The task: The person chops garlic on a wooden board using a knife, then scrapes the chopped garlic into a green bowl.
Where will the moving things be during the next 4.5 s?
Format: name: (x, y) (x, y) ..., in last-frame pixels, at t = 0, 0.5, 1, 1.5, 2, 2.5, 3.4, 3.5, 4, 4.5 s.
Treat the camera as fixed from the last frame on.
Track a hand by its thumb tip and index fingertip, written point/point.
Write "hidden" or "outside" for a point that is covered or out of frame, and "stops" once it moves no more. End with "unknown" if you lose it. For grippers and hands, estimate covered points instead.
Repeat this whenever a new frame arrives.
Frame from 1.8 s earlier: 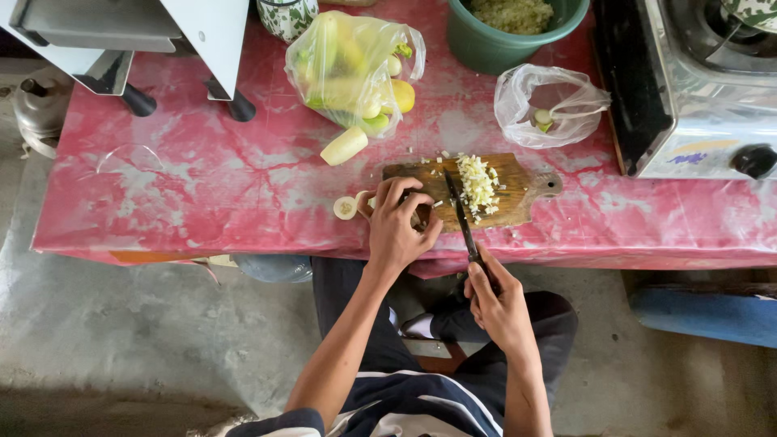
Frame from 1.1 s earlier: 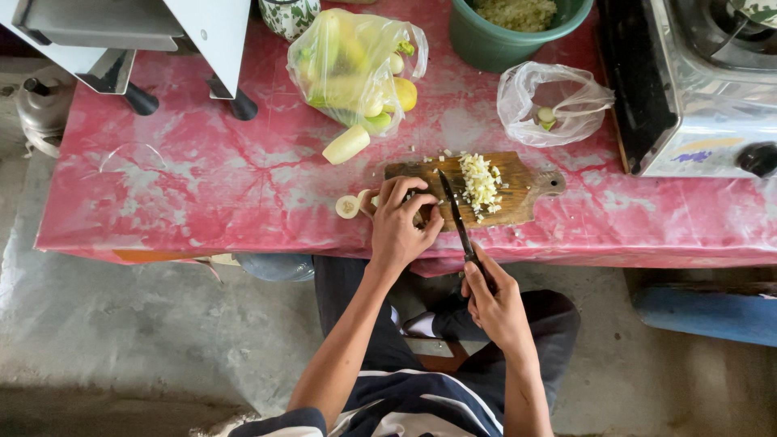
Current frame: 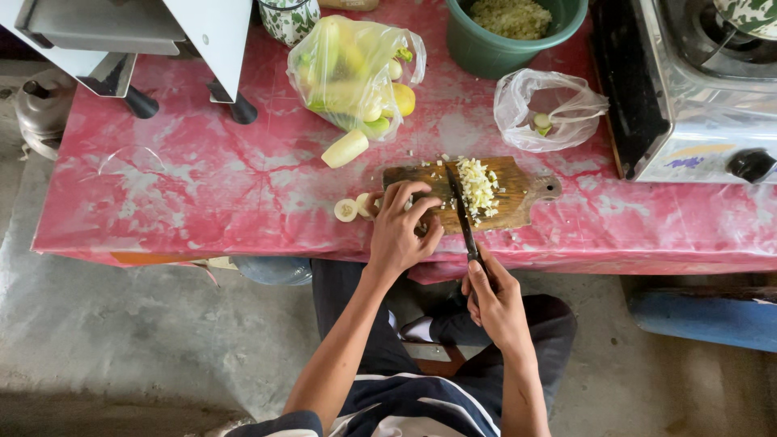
black-handled kitchen knife: (466, 228) (463, 229) (464, 233) (457, 237) (461, 237) (466, 236) (457, 235) stops
right hand: (473, 266)/(467, 245) (471, 266)/(462, 249) (474, 270)/(468, 244) (468, 270)/(465, 248) (465, 267)/(467, 244) (475, 271)/(468, 248) (461, 270)/(464, 245) stops

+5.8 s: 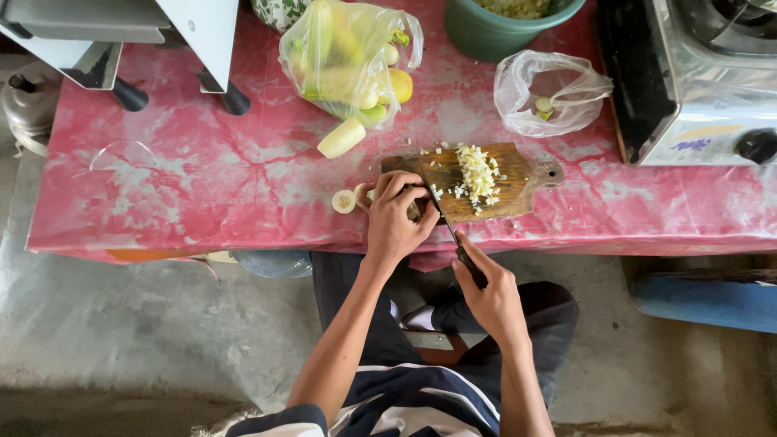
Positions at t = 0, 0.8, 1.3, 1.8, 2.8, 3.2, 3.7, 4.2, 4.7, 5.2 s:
black-handled kitchen knife: (450, 229) (462, 226) (470, 224) (463, 232) (481, 216) (465, 217) (478, 222) (476, 231) (465, 230) (461, 228)
pale vegetable slice cut into strips: (416, 209) (416, 212) (417, 210) (424, 212) (406, 200) (401, 201) (411, 205) stops
left hand: (431, 202)/(425, 196) (435, 202)/(433, 191) (441, 207)/(437, 201) (446, 206)/(447, 187) (416, 183)/(409, 180) (416, 184)/(416, 183) (420, 202)/(415, 184) (425, 193)/(427, 176) (429, 196)/(427, 185) (429, 193)/(425, 186)
right hand: (454, 264)/(463, 234) (472, 254)/(462, 232) (480, 253)/(469, 234) (466, 269)/(476, 239) (491, 246)/(488, 225) (477, 243)/(472, 222) (489, 257)/(482, 234) (485, 263)/(478, 238) (477, 267)/(476, 243) (474, 264)/(474, 241)

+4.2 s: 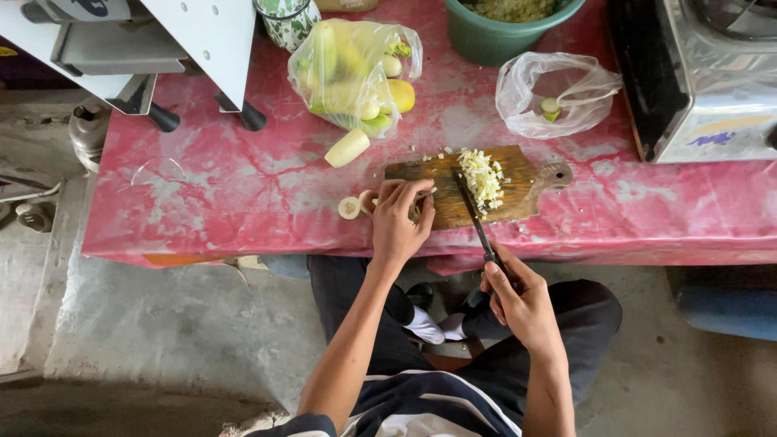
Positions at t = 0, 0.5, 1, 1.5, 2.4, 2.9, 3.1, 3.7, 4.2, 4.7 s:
black-handled kitchen knife: (482, 235) (472, 234) (468, 233) (472, 232) (471, 235) (466, 236) (470, 236) (465, 236) (469, 234) (466, 230)

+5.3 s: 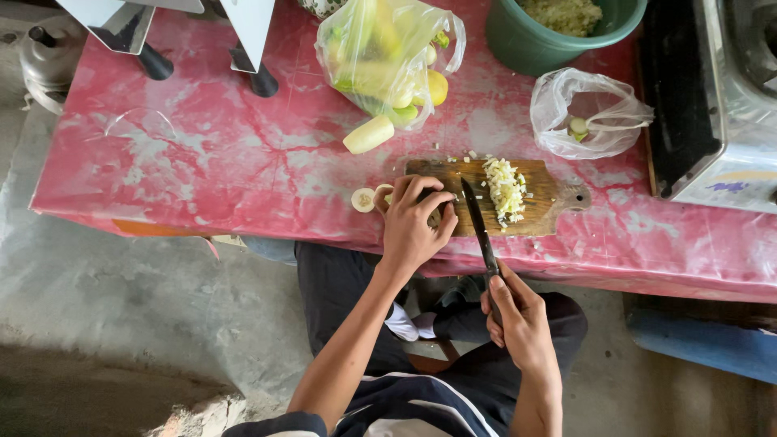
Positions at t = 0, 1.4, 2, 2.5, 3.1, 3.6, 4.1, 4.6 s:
black-handled kitchen knife: (484, 244) (503, 249) (486, 251) (481, 249) (488, 247) stops
right hand: (496, 280)/(488, 258) (511, 284)/(505, 261) (492, 293)/(494, 265) (489, 286)/(488, 263) (495, 286)/(497, 262) (501, 289)/(504, 264) stops

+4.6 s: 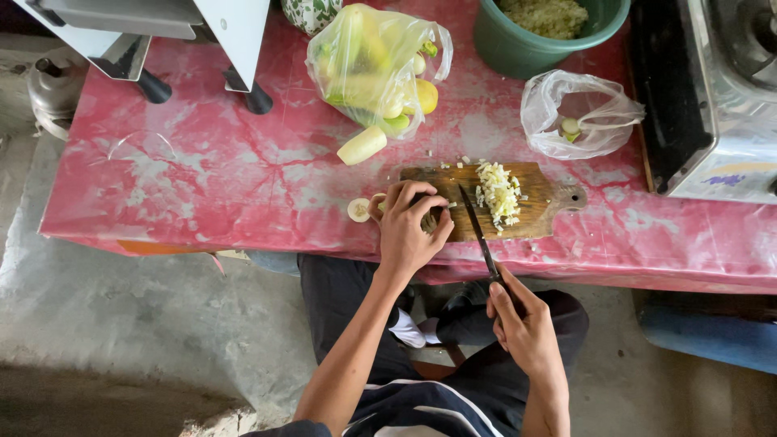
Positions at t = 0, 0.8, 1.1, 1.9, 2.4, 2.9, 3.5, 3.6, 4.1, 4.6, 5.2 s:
black-handled kitchen knife: (484, 249) (477, 250) (479, 250) (471, 243) (474, 241) (474, 240) (470, 240) (469, 240) (478, 242) stops
pale vegetable slice cut into strips: (430, 220) (430, 220) (429, 220) (428, 219) (428, 220) (429, 220) (428, 220) (429, 220) (429, 223) (429, 228) (444, 211)
left hand: (446, 214)/(443, 208) (447, 215)/(442, 207) (445, 214)/(439, 208) (446, 212)/(441, 207) (445, 214)/(440, 208) (444, 215)/(441, 208) (444, 214)/(440, 207) (446, 215)/(442, 204) (446, 215)/(446, 207) (428, 241)/(432, 222) (449, 213)/(447, 205)
right hand: (495, 289)/(495, 262) (487, 288)/(489, 263) (489, 289)/(492, 265) (478, 280)/(478, 257) (480, 277)/(480, 255) (482, 276)/(481, 253) (478, 276)/(477, 253) (477, 276)/(477, 251) (484, 279)/(485, 254) (495, 282)/(493, 258) (491, 285)/(488, 258)

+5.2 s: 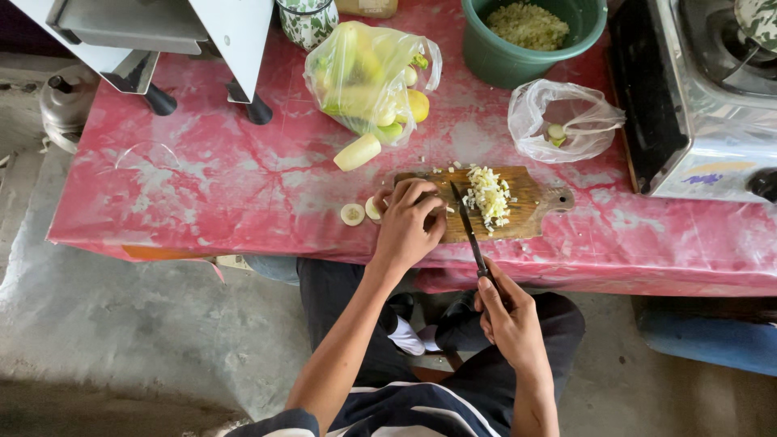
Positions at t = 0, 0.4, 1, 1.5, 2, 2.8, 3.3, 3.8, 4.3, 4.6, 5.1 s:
left hand: (442, 216)/(440, 208) (442, 224)/(439, 216) (448, 226)/(444, 217) (448, 226)/(433, 229) (443, 220)/(439, 212) stops
right hand: (483, 283)/(480, 258) (477, 283)/(477, 259) (479, 281)/(478, 257) (481, 283)/(480, 258) (478, 287)/(478, 262) (467, 270)/(468, 248) (473, 281)/(476, 257) (471, 275)/(473, 252) (476, 281)/(476, 258) (474, 278)/(476, 256) (480, 276)/(481, 253)

